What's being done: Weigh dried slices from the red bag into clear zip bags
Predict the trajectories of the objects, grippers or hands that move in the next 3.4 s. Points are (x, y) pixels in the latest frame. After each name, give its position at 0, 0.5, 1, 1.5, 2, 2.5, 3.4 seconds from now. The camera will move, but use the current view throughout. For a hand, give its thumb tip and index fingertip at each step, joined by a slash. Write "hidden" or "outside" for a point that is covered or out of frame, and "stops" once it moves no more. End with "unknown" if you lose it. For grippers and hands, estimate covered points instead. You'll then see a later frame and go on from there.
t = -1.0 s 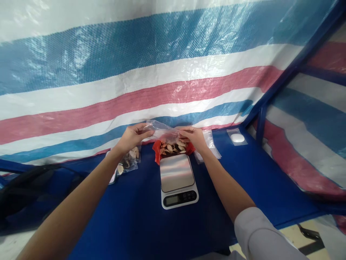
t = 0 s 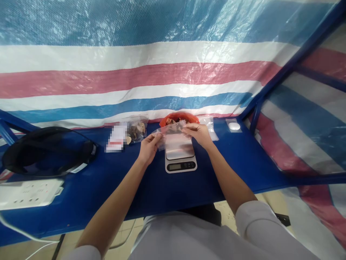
empty clear zip bag: (170, 134) (166, 147) (171, 143) (171, 145) (189, 141) (210, 128) (208, 127)
left hand: (162, 134)/(160, 135) (173, 136)/(171, 136) (167, 134)/(166, 134) (170, 131)/(170, 134) (184, 126)/(184, 128) (207, 136)/(208, 132) (211, 142)/(209, 140)
right hand: (182, 130)/(182, 128) (178, 135)/(176, 132) (179, 131)/(178, 130) (178, 131)/(178, 131) (195, 127)/(194, 127) (213, 115)/(213, 116) (204, 122)/(200, 120)

